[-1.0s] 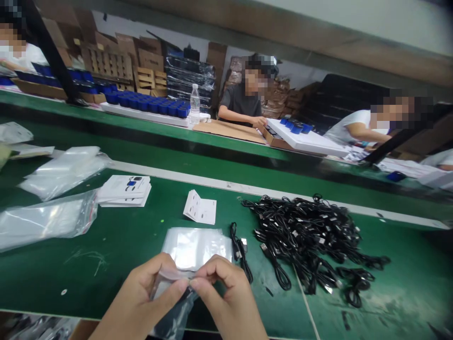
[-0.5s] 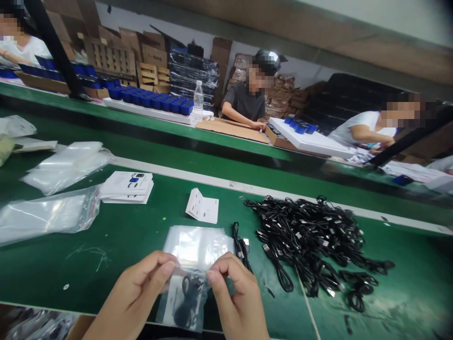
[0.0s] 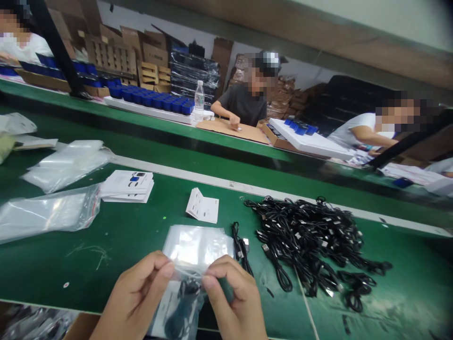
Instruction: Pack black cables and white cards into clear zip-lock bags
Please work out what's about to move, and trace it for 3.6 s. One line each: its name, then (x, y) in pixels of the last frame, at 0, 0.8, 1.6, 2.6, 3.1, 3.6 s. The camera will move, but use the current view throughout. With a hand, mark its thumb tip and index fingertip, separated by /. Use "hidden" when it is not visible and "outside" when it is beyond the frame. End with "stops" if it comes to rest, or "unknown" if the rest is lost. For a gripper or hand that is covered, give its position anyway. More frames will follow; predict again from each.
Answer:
clear zip-lock bag with black cable and white card: (179, 305) (182, 312) (184, 319) (188, 302) stops
left hand: (175, 262)/(171, 286) (194, 273)/(189, 300) (197, 280)/(191, 292) (185, 277)/(189, 269) unknown
right hand: (207, 277)/(202, 289) (203, 282)/(199, 292) (202, 280)/(202, 298) (201, 295)/(206, 268) unknown

